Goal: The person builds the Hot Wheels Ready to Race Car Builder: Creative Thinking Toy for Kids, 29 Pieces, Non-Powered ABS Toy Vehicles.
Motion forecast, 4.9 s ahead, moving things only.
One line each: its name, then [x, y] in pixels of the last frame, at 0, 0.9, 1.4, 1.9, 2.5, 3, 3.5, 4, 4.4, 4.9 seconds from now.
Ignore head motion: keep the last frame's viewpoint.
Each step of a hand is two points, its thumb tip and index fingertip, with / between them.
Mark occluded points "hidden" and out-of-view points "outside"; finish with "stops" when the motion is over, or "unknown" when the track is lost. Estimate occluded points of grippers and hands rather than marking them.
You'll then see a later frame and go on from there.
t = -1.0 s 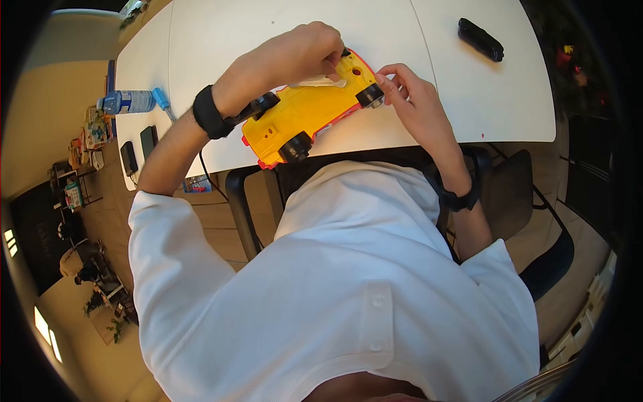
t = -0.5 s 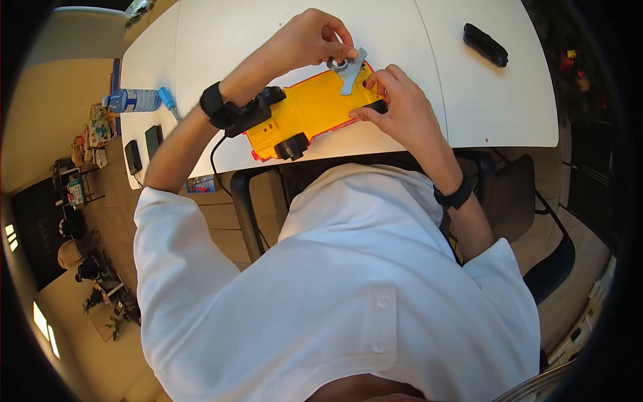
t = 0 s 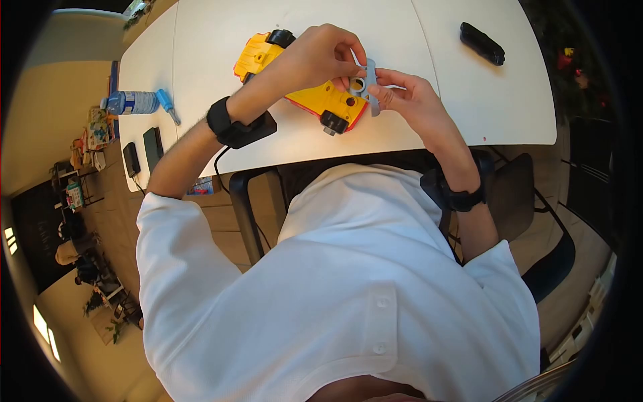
red and yellow toy car: [303, 82] [303, 82] [301, 73] [303, 68] [307, 62] [307, 63] [307, 64] [303, 61] [299, 60] [295, 69]
gray plastic bumper piece: [370, 86] [357, 104] [351, 108] [348, 108] hidden hidden [355, 100] [358, 98] [350, 103] [341, 109]
gray plastic screw: hidden [318, 72] [342, 87] [342, 100] [342, 98] [343, 96] [347, 96] [351, 96] [354, 96] [337, 97]
left hand: [361, 68]/[358, 63] [306, 83]/[341, 66] [345, 98]/[352, 89] [340, 110]/[350, 95] [338, 111]/[349, 98] [334, 111]/[355, 97] [335, 106]/[341, 94] [337, 104]/[350, 93] [334, 108]/[352, 103] [279, 117]/[302, 80]
right hand: [361, 96]/[368, 72] [351, 109]/[377, 80] [352, 108]/[351, 75] [348, 106]/[344, 72] [349, 106]/[346, 71] [348, 106]/[346, 71] [347, 106]/[343, 68] [348, 103]/[343, 69] [352, 104]/[343, 68] [342, 115]/[322, 74]

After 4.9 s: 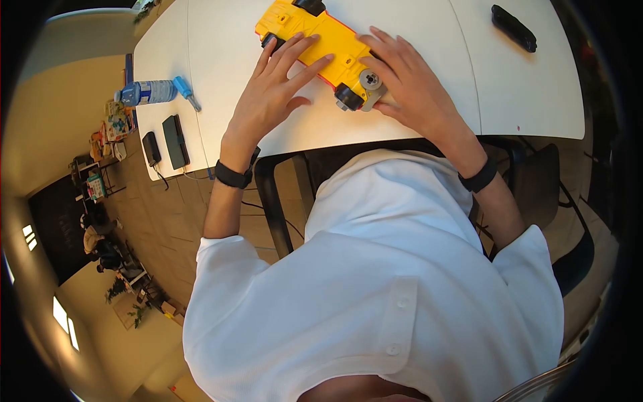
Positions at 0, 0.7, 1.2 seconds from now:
red and yellow toy car: [323, 48] [331, 53] [359, 34]
left hand: [307, 99]/[332, 60] [314, 82]/[318, 40] [357, 56]/outside
right hand: [375, 97]/[353, 54] [378, 109]/[359, 71] [424, 41]/[404, 34]

